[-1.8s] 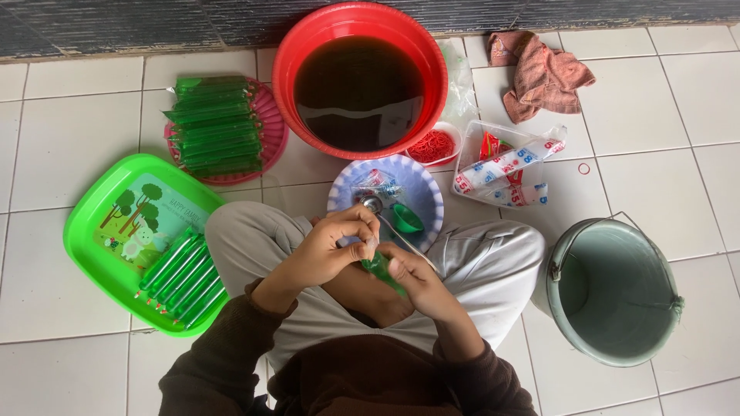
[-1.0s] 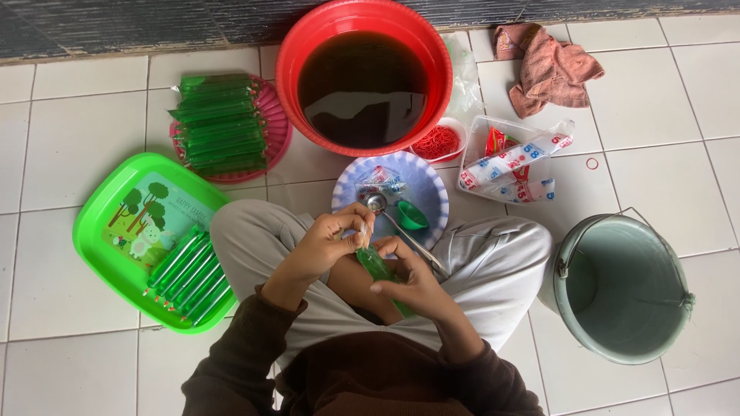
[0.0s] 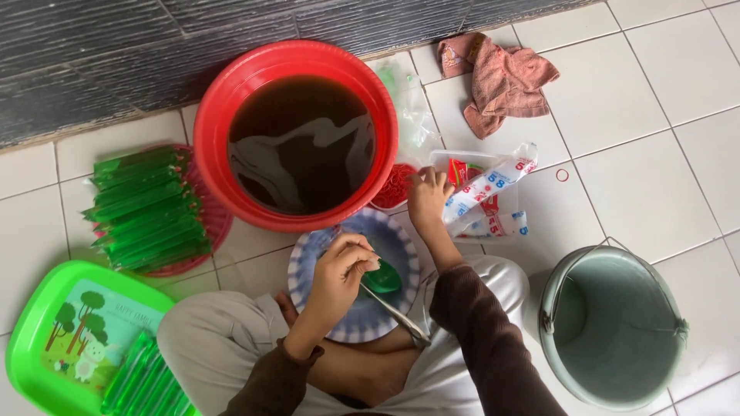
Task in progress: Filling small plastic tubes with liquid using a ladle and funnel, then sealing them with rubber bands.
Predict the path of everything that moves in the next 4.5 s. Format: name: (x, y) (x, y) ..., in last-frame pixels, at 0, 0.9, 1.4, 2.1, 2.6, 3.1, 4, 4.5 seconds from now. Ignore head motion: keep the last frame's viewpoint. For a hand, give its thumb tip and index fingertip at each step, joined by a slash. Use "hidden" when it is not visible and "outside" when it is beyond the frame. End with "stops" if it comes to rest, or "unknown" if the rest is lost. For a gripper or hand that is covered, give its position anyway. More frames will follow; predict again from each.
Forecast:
plastic tube of green liquid: (372, 273) (371, 326) (365, 370) (353, 378) outside outside outside outside
red rubber band: hidden hidden (364, 316) (387, 328) (404, 337) (413, 343) hidden hidden
left hand: (373, 254)/(376, 265) (359, 281)/(373, 288) (352, 334)/(352, 337) (343, 349)/(345, 341) outside/(351, 408) outside outside outside
right hand: (410, 187)/(410, 182) (414, 175)/(417, 179) (370, 314)/(371, 311) outside (454, 356)/(459, 354) (446, 372)/(454, 376) (409, 329)/(406, 330) (384, 356)/(399, 368)

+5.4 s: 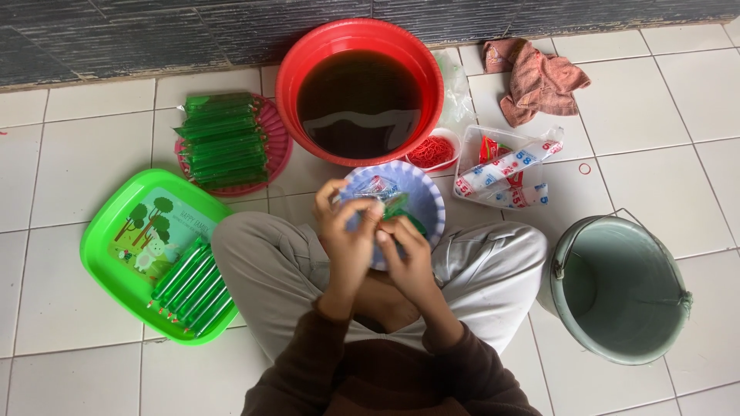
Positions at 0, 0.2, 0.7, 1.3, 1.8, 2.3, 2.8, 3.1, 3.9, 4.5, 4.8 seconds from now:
plastic tube of green liquid: (391, 208) (369, 243) (371, 234) (377, 233) (371, 235) (374, 239) (373, 230) (372, 240) (390, 253) (383, 230) (396, 239)
red rubber band: hidden (384, 226) hidden hidden (374, 235) (374, 237) hidden hidden hidden hidden (372, 235)
left hand: (379, 203)/(375, 209) (362, 198)/(359, 201) (366, 221)/(361, 225) (367, 231)/(371, 224) (366, 252)/(362, 239) (374, 239)/(362, 241) (385, 253)/(375, 237) (385, 251)/(376, 231) (386, 247)/(373, 241) (381, 226)/(375, 222) (373, 226)/(371, 224)
right hand: (385, 230)/(377, 236) (404, 238)/(392, 251) (384, 239)/(367, 220) (370, 232)/(374, 234) (380, 239)/(390, 252) (382, 237)/(392, 248) (378, 255)/(379, 255) (374, 251)/(375, 247) (374, 233)/(366, 227) (392, 234)/(395, 231) (388, 236)/(394, 223)

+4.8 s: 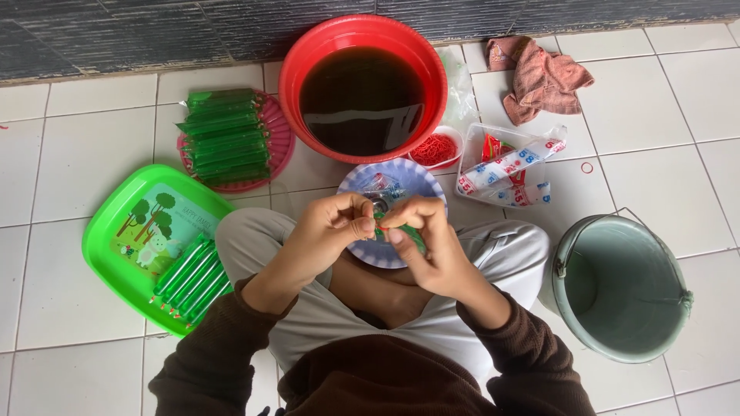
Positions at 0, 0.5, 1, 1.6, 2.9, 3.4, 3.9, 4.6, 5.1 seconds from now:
plastic tube of green liquid: (401, 235) (381, 219) (394, 237) (381, 227) (393, 219) (377, 215) (372, 223) (378, 246) (375, 228)
red rubber band: (378, 231) (388, 225) (398, 218) (386, 209) hidden (378, 182) (363, 216) (382, 224) (385, 219)
left hand: (378, 221)/(376, 219) (378, 223)/(378, 219) (376, 219)/(381, 230) (375, 205)/(376, 204) (378, 210)/(375, 205) (359, 199)/(361, 204) (351, 204)/(351, 210) (361, 215)/(364, 223) (372, 210)/(381, 220)
right hand: (394, 232)/(400, 219) (391, 228)/(391, 230) (428, 223)/(436, 181) (389, 221)/(404, 169) (388, 220)/(386, 224) (390, 207)/(383, 188) (360, 209)/(362, 205) (395, 207)/(401, 231) (417, 213)/(386, 201)

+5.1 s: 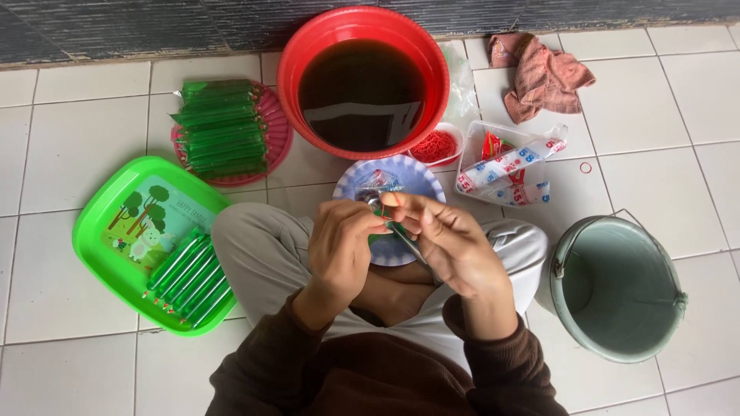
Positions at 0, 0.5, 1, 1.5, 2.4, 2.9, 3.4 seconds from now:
plastic tube of green liquid: (377, 224) (353, 220) (365, 249) (353, 283) (374, 261) (365, 244) (367, 253)
red rubber band: (387, 215) (365, 206) (374, 209) (385, 219) (411, 233) (392, 217) (383, 238)
left hand: (375, 206)/(383, 216) (352, 199)/(343, 199) (374, 221)/(392, 212) (385, 232)/(385, 226) (393, 251)/(396, 237) (381, 231)/(381, 213) (383, 252)/(380, 225)
right hand: (420, 210)/(389, 197) (373, 216)/(364, 207) (381, 214)/(366, 207) (395, 220)/(376, 217) (433, 223)/(429, 227) (403, 227)/(381, 213) (394, 242)/(382, 234)

